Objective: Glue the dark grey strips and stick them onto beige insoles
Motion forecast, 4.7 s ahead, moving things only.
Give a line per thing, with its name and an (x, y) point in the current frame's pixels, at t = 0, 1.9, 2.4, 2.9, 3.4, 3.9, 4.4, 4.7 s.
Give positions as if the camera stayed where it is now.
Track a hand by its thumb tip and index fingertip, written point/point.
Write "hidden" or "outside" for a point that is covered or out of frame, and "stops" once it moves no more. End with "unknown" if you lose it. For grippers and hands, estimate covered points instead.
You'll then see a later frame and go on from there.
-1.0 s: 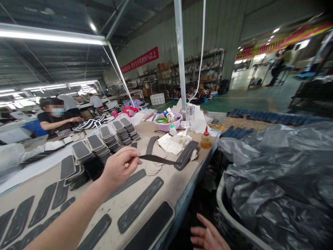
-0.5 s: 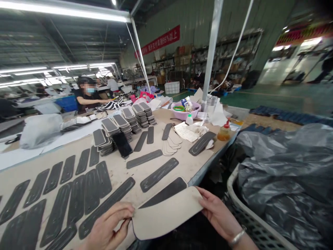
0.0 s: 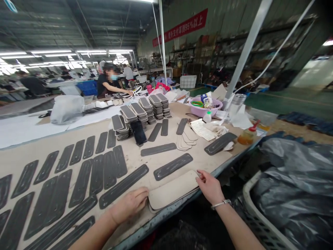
beige insole: (174, 190) (175, 199) stops
dark grey strip: (120, 161) (106, 150) (142, 191) (164, 203) (174, 191) stops
left hand: (144, 199)/(150, 196) (104, 154)/(106, 155) (117, 195)/(120, 185) (136, 210)/(138, 205) (152, 197)/(148, 205) (150, 199)/(149, 205) (151, 209)/(153, 200) (151, 214)/(155, 206)

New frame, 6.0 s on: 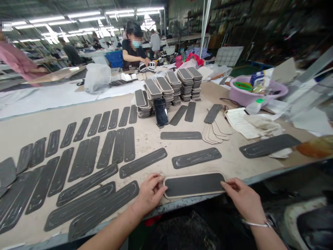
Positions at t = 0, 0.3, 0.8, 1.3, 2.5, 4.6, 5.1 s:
right hand: (222, 183)/(226, 187) (222, 182)/(226, 187) (225, 181)/(226, 186) (226, 181)/(228, 186) (212, 185)/(213, 170) unknown

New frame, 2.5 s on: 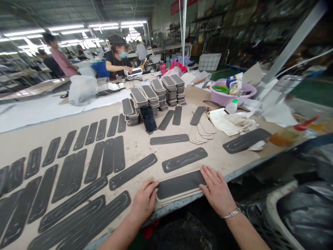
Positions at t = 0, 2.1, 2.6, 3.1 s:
beige insole: hidden hidden (234, 124) (172, 233)

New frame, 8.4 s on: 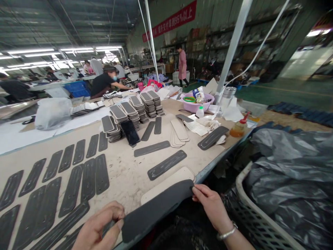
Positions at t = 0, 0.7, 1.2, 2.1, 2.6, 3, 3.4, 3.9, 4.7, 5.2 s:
dark grey strip: (157, 208) (168, 189) (168, 189) (168, 189) (167, 188) (166, 189) (166, 190) (162, 191) (165, 190) (170, 185)
right hand: (193, 189)/(190, 188) (190, 174)/(192, 174) (188, 174)/(192, 175) (189, 174)/(191, 175) (187, 174)/(191, 176) (187, 174)/(191, 175) (188, 173)/(191, 175) (170, 191)/(164, 177) (182, 182)/(179, 169) (182, 184)/(179, 169)

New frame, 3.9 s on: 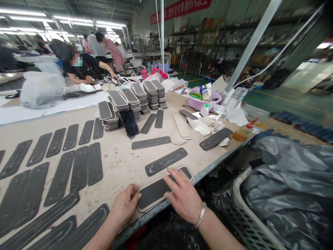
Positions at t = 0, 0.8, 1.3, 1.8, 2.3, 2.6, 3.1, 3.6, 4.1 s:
beige insole: hidden hidden hidden hidden hidden hidden hidden (174, 176) (173, 184)
beige insole: (160, 200) (160, 200) (160, 200) (160, 200) (160, 200) (160, 200) (167, 191) (174, 183) (175, 188)
dark grey strip: (160, 190) (163, 188) (169, 183) (161, 189) (165, 189) (168, 186) (172, 182) (173, 184) (173, 186)
left hand: (137, 194)/(138, 194) (134, 194)/(135, 188) (173, 205)/(163, 179) (150, 210)/(150, 186) (149, 212)/(150, 186) (150, 205)/(150, 184) (160, 199)/(156, 180) (158, 203)/(155, 181) (155, 199)/(156, 193)
right hand: (170, 192)/(165, 176) (181, 182)/(180, 168) (181, 183)/(179, 168) (172, 188)/(171, 169) (179, 186)/(177, 170) (184, 176)/(186, 163) (185, 176)/(184, 165) (186, 179)/(188, 177) (188, 184)/(182, 169)

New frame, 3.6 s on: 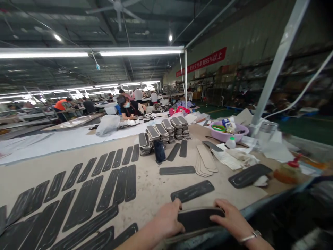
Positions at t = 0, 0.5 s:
beige insole: (201, 210) (200, 220)
left hand: (185, 236)/(182, 211) (183, 231)/(182, 225)
right hand: (215, 218)/(218, 216) (218, 225)/(210, 204)

